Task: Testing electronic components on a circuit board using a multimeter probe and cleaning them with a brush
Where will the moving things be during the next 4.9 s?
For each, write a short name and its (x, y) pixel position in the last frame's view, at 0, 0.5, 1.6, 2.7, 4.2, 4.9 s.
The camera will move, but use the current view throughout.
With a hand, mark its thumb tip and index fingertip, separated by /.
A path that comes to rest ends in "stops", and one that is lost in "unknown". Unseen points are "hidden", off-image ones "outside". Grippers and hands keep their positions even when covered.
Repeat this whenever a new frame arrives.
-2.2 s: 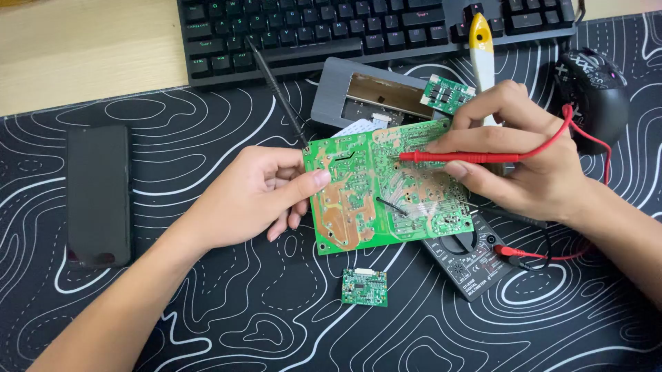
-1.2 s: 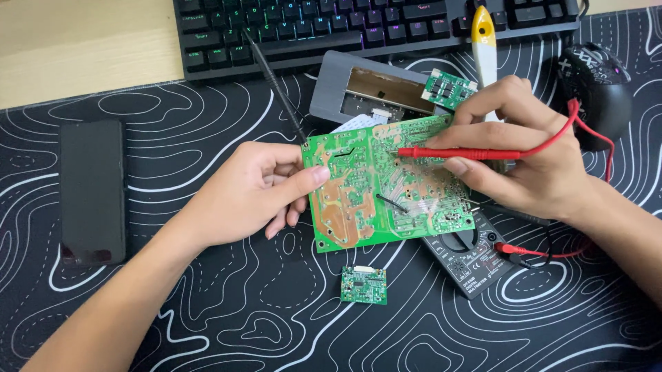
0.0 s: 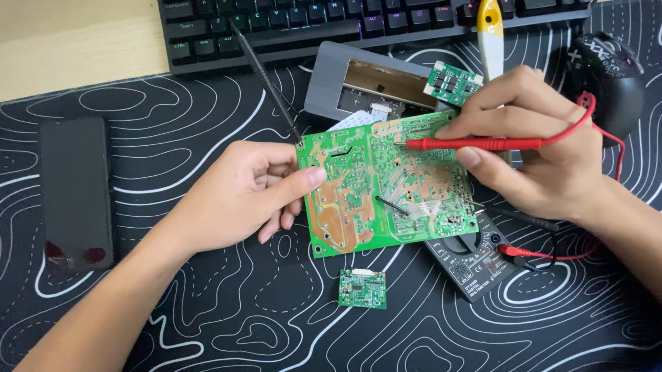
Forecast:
red multimeter probe: (472, 144) (477, 140) (478, 134) (486, 122) (476, 142) (475, 144)
right hand: (460, 149)/(447, 130) (464, 143)/(452, 126) (465, 137)/(451, 123) (470, 122)/(456, 117) (465, 148)/(447, 129) (462, 149)/(444, 127)

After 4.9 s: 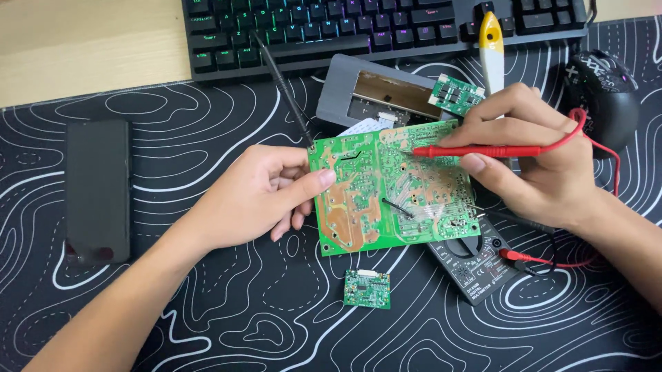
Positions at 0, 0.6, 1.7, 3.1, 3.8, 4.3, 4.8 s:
red multimeter probe: (476, 151) (473, 152) (507, 138) (524, 156) (529, 203) (546, 175) (540, 181)
black multimeter probe: (522, 221) (522, 221) (522, 221) (522, 221) (505, 240) (539, 205) (534, 211)
left hand: (331, 177)/(317, 204) (331, 177)/(319, 202) (330, 178)/(311, 205) (328, 178)/(312, 205) (327, 181)/(312, 206) (320, 186)/(318, 206) (321, 186)/(318, 206)
right hand: (464, 155)/(447, 135) (462, 155)/(447, 135) (489, 136)/(475, 132) (500, 155)/(487, 140) (508, 247)/(481, 219) (519, 224)/(503, 212) (503, 232)/(495, 214)

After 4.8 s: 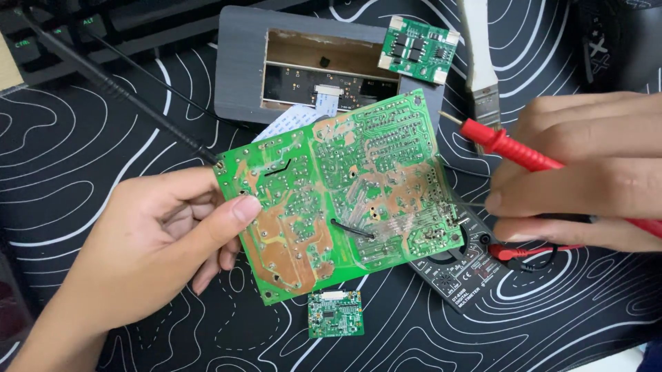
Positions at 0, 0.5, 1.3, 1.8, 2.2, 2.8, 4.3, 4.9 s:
red multimeter probe: (546, 165) (538, 166) (513, 183) (595, 107) (603, 122) (533, 141) (552, 112) (629, 86)
black multimeter probe: (538, 214) (531, 215) (506, 235) (479, 243) (479, 243) (489, 243) (492, 207) (489, 206)
left hand: (249, 206)/(254, 228) (249, 209)/(253, 229) (248, 210)/(258, 220) (248, 205)/(251, 229) (250, 207)/(257, 224) (251, 205)/(262, 224) (251, 205)/(261, 216) (252, 206)/(262, 222)
right hand: (495, 242)/(484, 214) (484, 235)/(495, 228) (433, 238)/(472, 214) (573, 268)/(515, 128) (561, 197)/(483, 129) (571, 209)/(509, 182) (457, 220)/(442, 177) (573, 125)/(537, 64)

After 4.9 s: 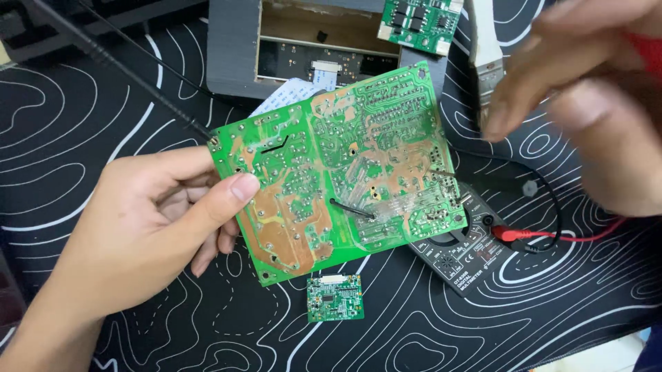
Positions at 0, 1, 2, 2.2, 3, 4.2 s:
red multimeter probe: (643, 50) (500, 111) (524, 80) (524, 69) (451, 99) (434, 92)
left hand: (246, 186)/(257, 203) (248, 184)/(258, 205) (291, 233)/(217, 264) (291, 236)/(210, 269) (282, 248)/(303, 241) (288, 245)/(292, 251)
right hand: (582, 95)/(544, 30) (482, 120)/(449, 96) (533, 85)/(509, 62) (538, 86)/(511, 76) (444, 117)/(419, 91) (433, 102)/(410, 74)

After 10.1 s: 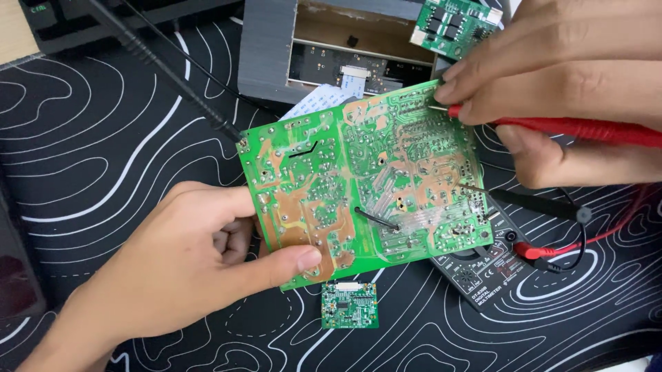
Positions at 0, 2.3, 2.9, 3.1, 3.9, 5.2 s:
red multimeter probe: (559, 126) (570, 127) (572, 122) (579, 126) hidden (575, 125)
left hand: (312, 262)/(319, 249) (313, 260)/(307, 258) (314, 259)/(305, 258) (316, 260)/(313, 255) (316, 260)/(307, 260) (317, 260)/(311, 254)
right hand: (501, 130)/(457, 115) (511, 136)/(487, 130) (517, 120)/(481, 108) (534, 96)/(489, 101) unknown

